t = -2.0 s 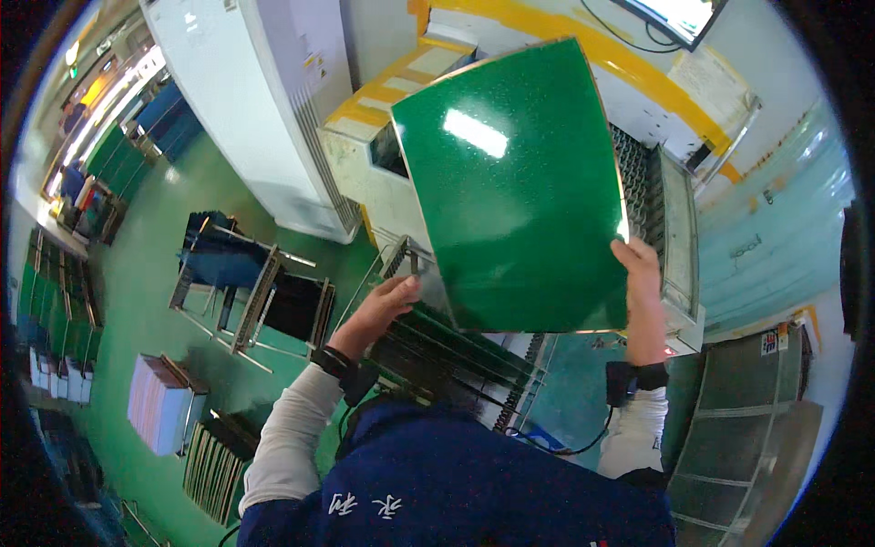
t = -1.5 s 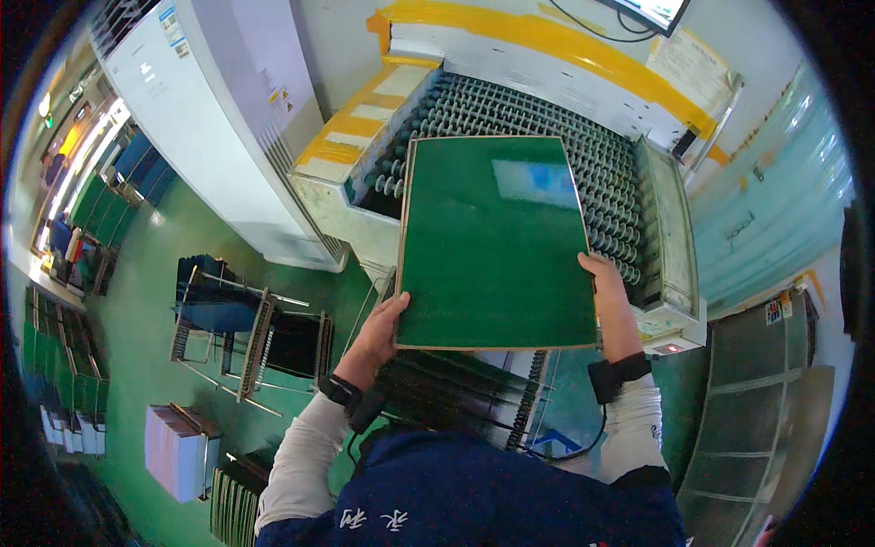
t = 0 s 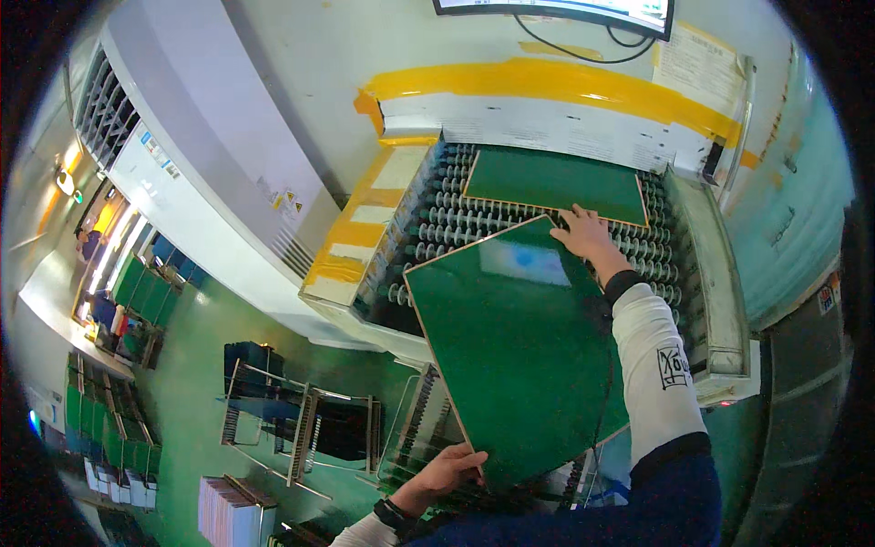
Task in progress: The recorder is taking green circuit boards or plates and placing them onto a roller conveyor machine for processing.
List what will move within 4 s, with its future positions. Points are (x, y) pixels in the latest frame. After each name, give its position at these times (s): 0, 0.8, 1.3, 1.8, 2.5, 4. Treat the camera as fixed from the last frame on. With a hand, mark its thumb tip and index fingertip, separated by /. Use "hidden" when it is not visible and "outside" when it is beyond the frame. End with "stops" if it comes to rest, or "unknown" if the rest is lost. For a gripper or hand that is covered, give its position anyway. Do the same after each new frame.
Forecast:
green circuit board: (517, 349) (535, 293) (535, 282) (486, 307) stops
left hand: (485, 452)/(490, 462) (547, 459)/(555, 447) (413, 464)/(385, 441) (423, 456)/(389, 437) (430, 446)/(393, 430) (432, 454)/(403, 426)
right hand: (554, 234)/(562, 209) (538, 311)/(544, 265) (546, 293)/(543, 249) (512, 381)/(497, 354) (504, 430)/(514, 426) (527, 415)/(542, 411)

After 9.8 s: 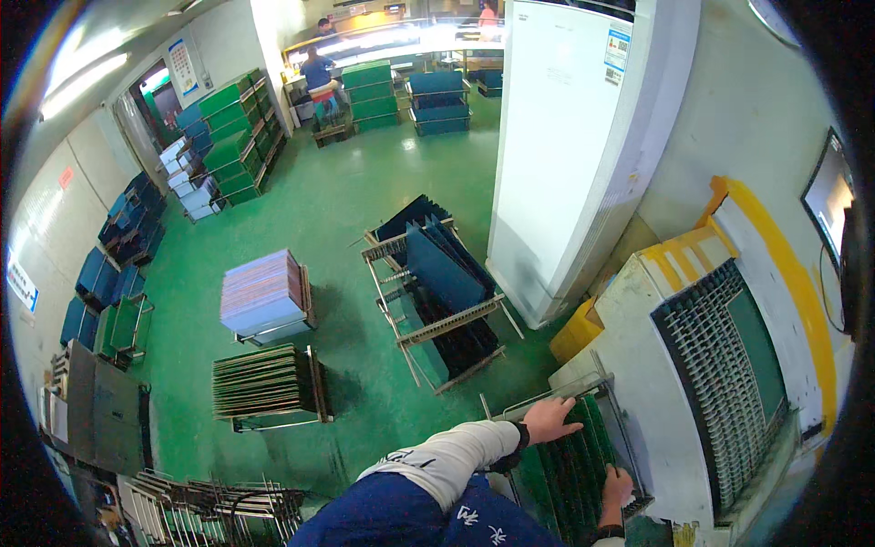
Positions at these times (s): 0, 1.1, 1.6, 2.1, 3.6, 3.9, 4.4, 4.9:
green circuit board: (600, 454) (651, 443) (731, 408) (748, 379) stops
right hand: (610, 467)/(614, 477) (668, 464)/(671, 471) (715, 463)/(716, 459) (703, 427)/(689, 427) (617, 459)/(623, 453) (578, 471)/(579, 474) stops

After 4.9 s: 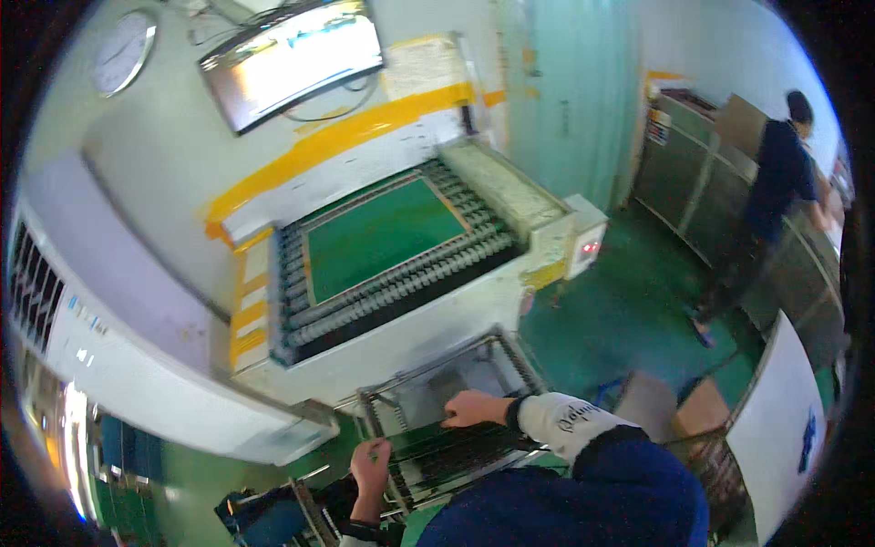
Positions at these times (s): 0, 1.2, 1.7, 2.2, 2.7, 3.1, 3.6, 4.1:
right hand: (444, 427)/(454, 416) (460, 409)/(474, 396) (464, 407)/(475, 396) (460, 405)/(468, 391) stops

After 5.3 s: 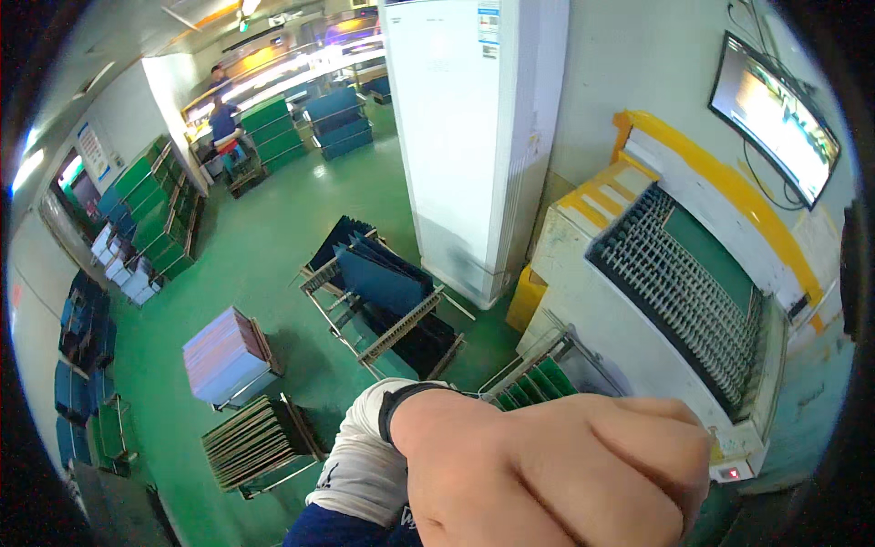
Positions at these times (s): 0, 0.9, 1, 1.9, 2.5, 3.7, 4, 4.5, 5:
left hand: outside (590, 236)/(595, 225) (640, 313)/(640, 296) outside (661, 541)/outside unknown

